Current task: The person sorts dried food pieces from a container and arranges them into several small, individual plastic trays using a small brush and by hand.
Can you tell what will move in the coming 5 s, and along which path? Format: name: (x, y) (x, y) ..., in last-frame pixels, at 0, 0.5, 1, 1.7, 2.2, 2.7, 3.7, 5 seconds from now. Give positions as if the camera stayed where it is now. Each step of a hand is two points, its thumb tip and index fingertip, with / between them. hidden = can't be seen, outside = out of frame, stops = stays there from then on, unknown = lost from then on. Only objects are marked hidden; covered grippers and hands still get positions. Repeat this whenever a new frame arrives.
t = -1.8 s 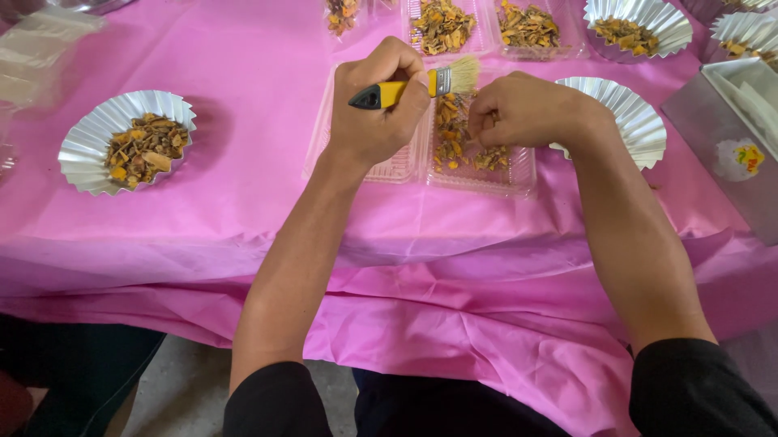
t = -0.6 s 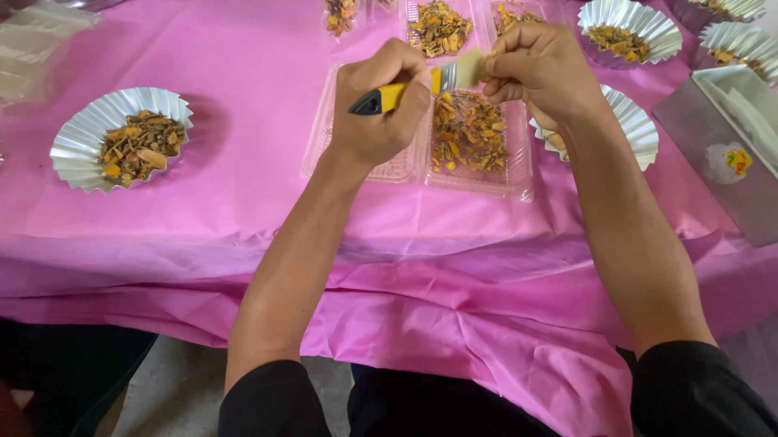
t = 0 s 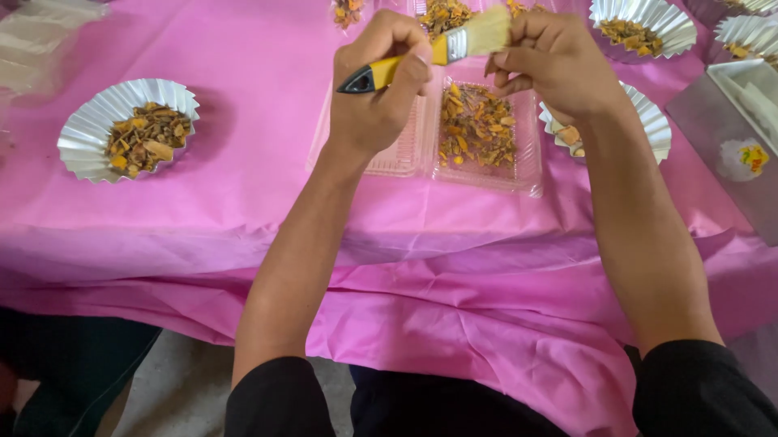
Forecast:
yellow-handled brush: (428, 53) (418, 58) (424, 72) (428, 75) (440, 86) (412, 60) (426, 82) (424, 72)
dried root slice: hidden hidden hidden hidden (496, 79) (485, 43) (484, 47) (498, 50)
left hand: (421, 55)/(420, 65) (400, 51)/(403, 63) (429, 59)/(420, 73) (433, 68)/(423, 83) (447, 79)/(437, 90) (408, 51)/(404, 66) (428, 70)/(422, 83) (422, 57)/(414, 74)
right hand: (491, 58)/(499, 59) (499, 52)/(501, 56) (570, 92)/(559, 89) (516, 112)/(524, 120) (497, 83)/(501, 93) (486, 52)/(488, 59) (491, 51)/(491, 59) (498, 43)/(497, 34)

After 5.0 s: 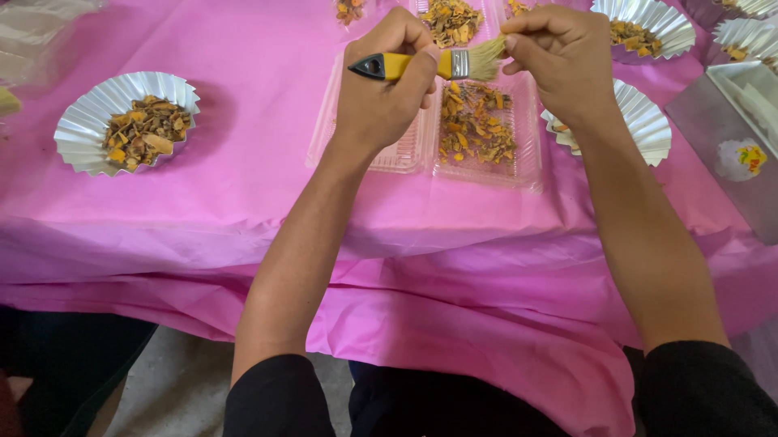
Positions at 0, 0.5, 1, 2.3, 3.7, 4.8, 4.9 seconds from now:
yellow-handled brush: (432, 64) (425, 54) (428, 44) (429, 58) (440, 72) (413, 40) (425, 67)
dried root slice: (503, 45) (497, 49) (514, 25) hidden hidden hidden hidden
dried root slice: hidden hidden hidden hidden (490, 62) (491, 50) (493, 45)
left hand: (430, 48)/(422, 66) (422, 35)/(419, 53) (421, 35)/(424, 47) (432, 44)/(423, 59) (438, 68)/(430, 77) (404, 28)/(411, 43) (427, 49)/(424, 66)
right hand: (504, 38)/(503, 29) (497, 45)/(499, 34) (513, 30)/(517, 28) (581, 88)/(593, 98) (488, 61)/(487, 58) (494, 46)/(493, 45) (494, 44)/(496, 40)

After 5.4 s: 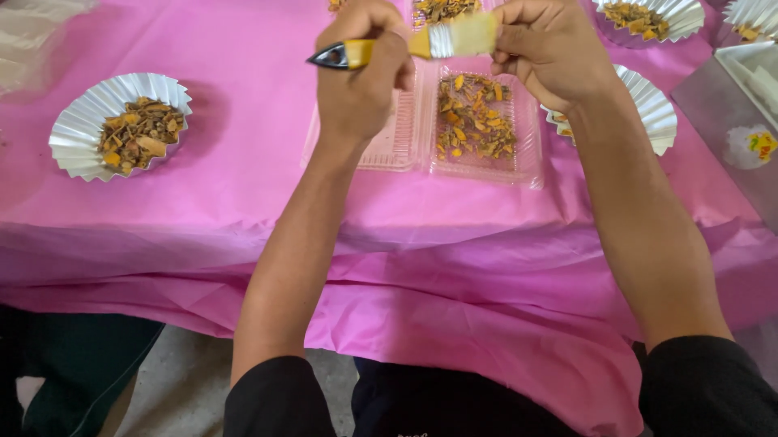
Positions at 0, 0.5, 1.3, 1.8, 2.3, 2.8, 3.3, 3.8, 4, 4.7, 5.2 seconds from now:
yellow-handled brush: (406, 46) (400, 51) (407, 53) (420, 63) (426, 72) (433, 87) (443, 58) (434, 57) (435, 68) (427, 49) (416, 62)
dried root slice: hidden hidden hidden (488, 67) (489, 55) (485, 46) (484, 41) (484, 35) (484, 34) (491, 30) (472, 49)
left hand: (397, 36)/(402, 47) (403, 40)/(399, 56) (409, 33)/(389, 71) (426, 51)/(417, 67) (424, 67)/(418, 78) (443, 82)/(428, 88) (446, 53)/(440, 70) (432, 52)/(428, 69) (432, 69)/(422, 79) (431, 36)/(425, 60) (417, 47)/(405, 70)
right hand: (490, 38)/(485, 37) (564, 48)/(557, 46) (509, 87)/(504, 90) (497, 72)/(496, 75) (496, 61)/(492, 56) (495, 48)/(491, 53) (498, 44)/(499, 48) (498, 34)/(492, 38) (490, 40)/(489, 42) (481, 52)/(484, 48) (483, 51)/(477, 47)

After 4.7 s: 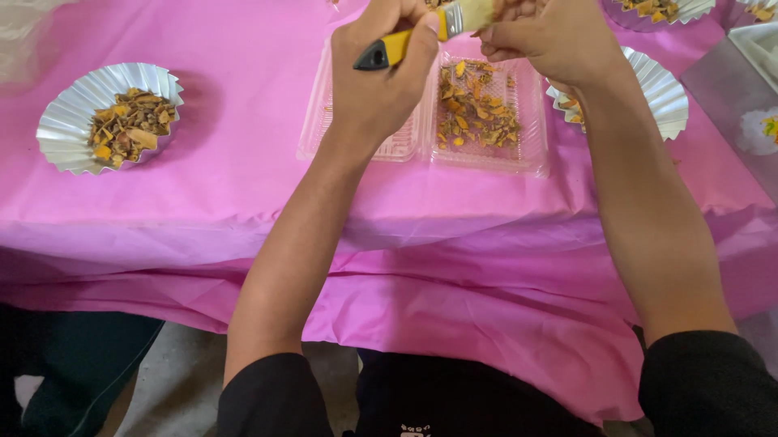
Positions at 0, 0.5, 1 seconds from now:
yellow-handled brush: (425, 32) (413, 46) (397, 20)
dried root slice: (492, 12) (472, 33) (464, 32)
left hand: (429, 17)/(423, 43) (414, 31)/(402, 55) outside/(396, 29)
right hand: (482, 37)/(485, 32) (484, 36)/(478, 32) (480, 19)/(466, 24)

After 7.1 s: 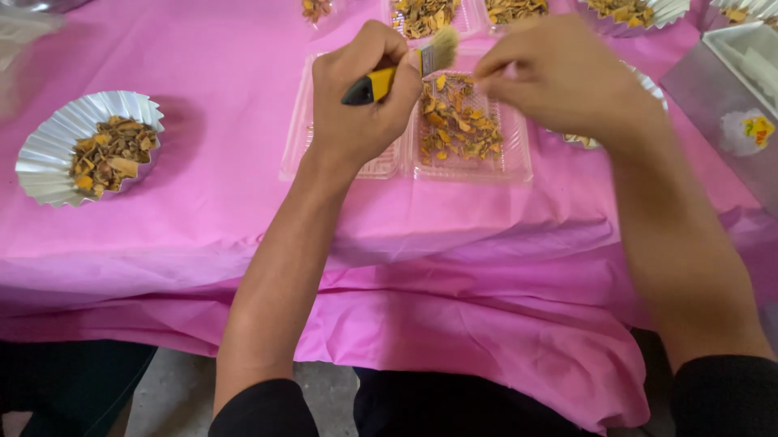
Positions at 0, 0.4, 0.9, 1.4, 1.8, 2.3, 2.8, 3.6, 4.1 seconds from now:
yellow-handled brush: (402, 72) (403, 74) (402, 67) (403, 71) (392, 66) (419, 81) (411, 61) (393, 62) (395, 76)
dried root slice: hidden hidden hidden hidden (451, 67) (473, 58) (472, 47) (482, 40) (483, 40)
left hand: (407, 59)/(397, 78) (406, 61)/(396, 79) (403, 60)/(397, 73) (406, 55)/(396, 76) (393, 53)/(387, 71) (420, 69)/(411, 84) (411, 58)/(406, 74) (389, 47)/(389, 65) (396, 56)/(394, 73)
right hand: (495, 76)/(487, 83) (456, 91)/(444, 99) (433, 109)/(423, 111) (440, 114)/(426, 114) (453, 75)/(451, 76) (469, 52)/(471, 58) (476, 46)/(474, 47) (479, 42)/(474, 43) (483, 40)/(481, 46)

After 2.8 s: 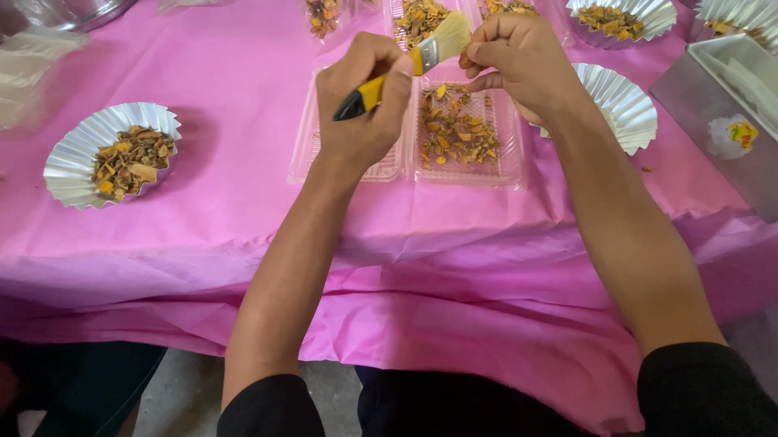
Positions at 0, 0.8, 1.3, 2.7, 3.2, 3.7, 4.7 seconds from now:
yellow-handled brush: (405, 68) (388, 69) (390, 82) (408, 89) (409, 89) (420, 87) (386, 79)
left hand: (405, 65)/(401, 80) (385, 55)/(385, 72) (392, 64)/(389, 79) (411, 76)/(401, 92) (413, 76)/(402, 91) (421, 76)/(410, 93) (388, 56)/(384, 76)
right hand: (469, 55)/(467, 56) (471, 51)/(467, 52) (475, 49)/(473, 54) (471, 123)/(473, 122) (481, 115)/(474, 119) (480, 55)/(477, 57) (483, 34)/(477, 45)

